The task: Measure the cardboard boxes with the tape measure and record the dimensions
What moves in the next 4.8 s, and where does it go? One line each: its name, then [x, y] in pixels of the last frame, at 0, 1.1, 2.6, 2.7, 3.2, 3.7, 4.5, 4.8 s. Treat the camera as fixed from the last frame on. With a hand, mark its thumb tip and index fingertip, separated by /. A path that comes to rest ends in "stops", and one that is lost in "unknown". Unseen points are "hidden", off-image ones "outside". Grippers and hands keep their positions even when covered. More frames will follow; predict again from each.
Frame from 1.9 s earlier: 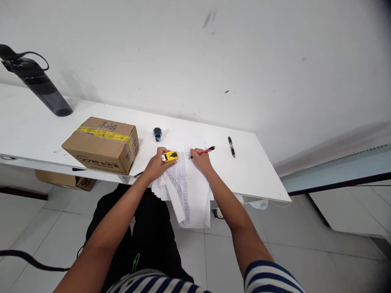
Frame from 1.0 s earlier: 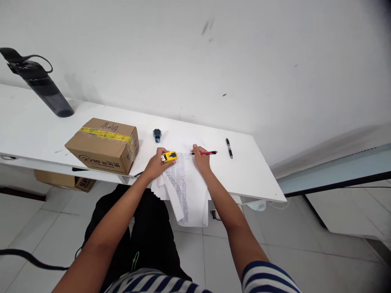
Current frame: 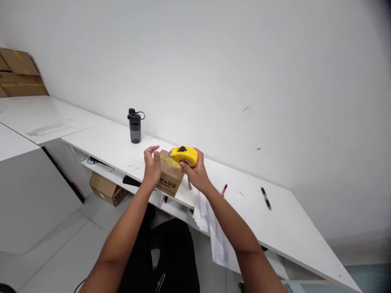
yellow tape measure: [184, 155] [198, 171] [164, 153] [164, 154] [197, 172] [161, 153] [176, 160] [160, 151]
left hand: [161, 154]/[158, 149] [158, 161]/[158, 156] [162, 162]/[162, 155] [162, 162]/[161, 155] [162, 162]/[159, 154] [158, 162]/[156, 157] [152, 158]/[153, 159] [159, 164]/[153, 154]
right hand: [180, 162]/[187, 149] [197, 176]/[202, 167] [163, 157]/[167, 144] [165, 158]/[169, 146] [197, 176]/[203, 164] [161, 158]/[166, 148] [175, 165]/[181, 155] [161, 155]/[161, 141]

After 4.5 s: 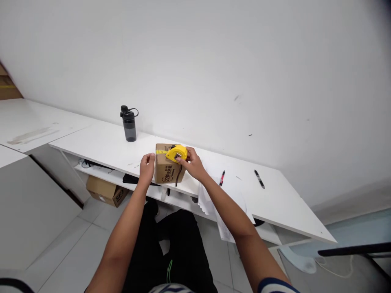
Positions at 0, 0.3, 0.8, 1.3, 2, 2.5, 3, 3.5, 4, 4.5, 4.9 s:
yellow tape measure: [177, 153] [160, 146] [193, 147] [161, 149] [197, 156] [168, 145] [215, 182] [211, 174] stops
red pen: [222, 179] [222, 179] [222, 179] [222, 179] [222, 179] [222, 179] [222, 179] [233, 167] [244, 176] stops
left hand: [153, 154]/[153, 155] [160, 159]/[152, 150] [158, 160]/[158, 152] [160, 159]/[154, 148] [159, 157]/[160, 150] [157, 157]/[150, 148] [220, 180]/[215, 179] [215, 173]/[209, 174] stops
right hand: [178, 158]/[181, 148] [162, 150]/[160, 137] [193, 151]/[192, 140] [162, 151]/[162, 142] [199, 161]/[200, 150] [168, 151]/[170, 141] [234, 174]/[227, 168] [230, 172]/[227, 170] [228, 172]/[230, 180] stops

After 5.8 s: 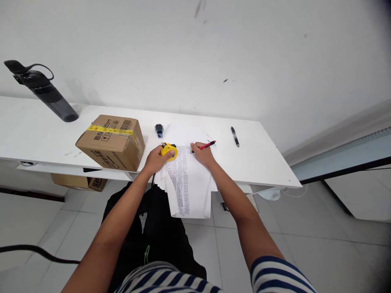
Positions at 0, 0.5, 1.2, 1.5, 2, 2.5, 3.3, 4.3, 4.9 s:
yellow tape measure: [169, 151] [169, 151] [170, 151] [169, 153] [123, 152] [85, 132] [129, 140] [132, 137] [77, 128]
red pen: [205, 146] [205, 146] [205, 146] [199, 152] hidden hidden [171, 157] stops
small cardboard box with yellow tape: [112, 142] [112, 142] [112, 142] [112, 142] [112, 142] [120, 159] [122, 153] [122, 151] [120, 155]
left hand: [173, 152]/[168, 153] [173, 152]/[169, 151] [173, 152]/[169, 152] [174, 154]/[168, 157] [126, 167]/[123, 139] [86, 145]/[78, 133] [91, 144]/[90, 132] [90, 145]/[89, 134] [88, 150]/[78, 139]
right hand: [191, 144]/[196, 152] [191, 145]/[195, 153] [192, 145]/[196, 152] [191, 145]/[190, 145] [131, 180]/[130, 145] [81, 137]/[84, 117] [127, 151]/[130, 130] [130, 149]/[133, 129] [73, 134]/[79, 113]

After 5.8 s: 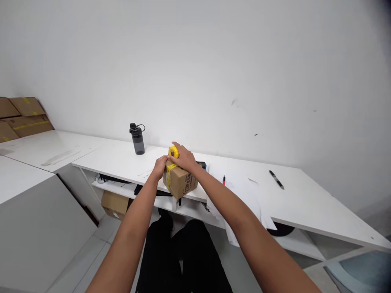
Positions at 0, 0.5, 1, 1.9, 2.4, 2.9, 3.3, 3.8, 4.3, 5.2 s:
yellow tape measure: [173, 152] [172, 155] [173, 156] [176, 155] [176, 154] [172, 152] [180, 158] [205, 172] [205, 172] [197, 167]
right hand: [170, 156]/[172, 143] [170, 159]/[167, 151] [169, 159]/[168, 145] [173, 156]/[175, 141] [174, 158]/[174, 149] [171, 157]/[170, 150] [179, 162]/[177, 154] [202, 179]/[199, 167] [202, 178]/[200, 167] [193, 171]/[192, 159]

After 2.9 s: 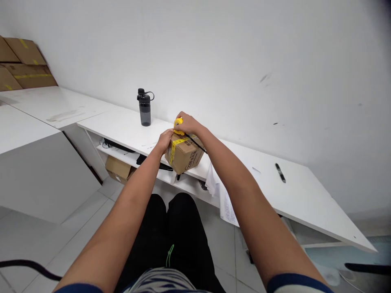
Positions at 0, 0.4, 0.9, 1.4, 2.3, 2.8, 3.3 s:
yellow tape measure: [179, 125] [187, 133] [211, 150] [212, 150] [204, 144] [182, 128] [200, 127]
small cardboard box with yellow tape: [185, 152] [185, 153] [186, 150] [185, 150] [184, 150] [183, 153] [174, 151]
left hand: [174, 131]/[177, 131] [173, 131]/[178, 131] [175, 130]/[179, 130] [175, 130]/[178, 129] [174, 129]/[177, 129] [174, 130]/[177, 130] [155, 137]/[162, 145]
right hand: [177, 130]/[177, 122] [185, 136]/[184, 128] [207, 156]/[206, 144] [207, 156]/[207, 144] [199, 148]/[200, 135] [177, 130]/[180, 119] [197, 123]/[204, 114]

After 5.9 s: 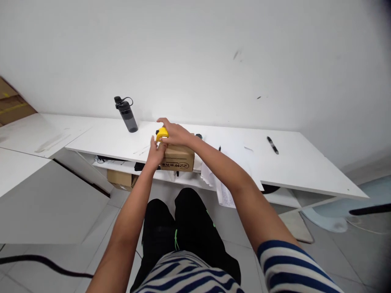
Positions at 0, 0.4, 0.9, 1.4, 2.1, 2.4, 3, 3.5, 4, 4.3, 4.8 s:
yellow tape measure: [162, 134] [209, 154] [218, 158] [213, 158] [213, 158] [213, 158] [213, 157] [213, 158] [213, 158] [213, 158] [217, 149]
red pen: [219, 149] [217, 148] [215, 148] [240, 150] [241, 150] [242, 150] [244, 149] [245, 149] [246, 149] [238, 151] [226, 135]
small cardboard box with yellow tape: [178, 155] [175, 147] stops
left hand: [166, 143]/[154, 133] [211, 158]/[206, 151] [222, 160]/[215, 160] [215, 159]/[210, 158] [216, 160]/[208, 153] [216, 160]/[208, 153] [216, 159]/[209, 152] [216, 159]/[209, 152] [216, 160]/[209, 153] [216, 160]/[210, 154] [221, 152]/[211, 141]
right hand: [163, 139]/[159, 123] [216, 154]/[219, 136] [224, 150]/[217, 149] [235, 141]/[229, 148] [232, 146]/[236, 154] [233, 146]/[236, 153] [234, 147]/[237, 154] [235, 146]/[237, 153] [235, 146]/[238, 153] [236, 146]/[233, 146] [232, 144]/[218, 136]

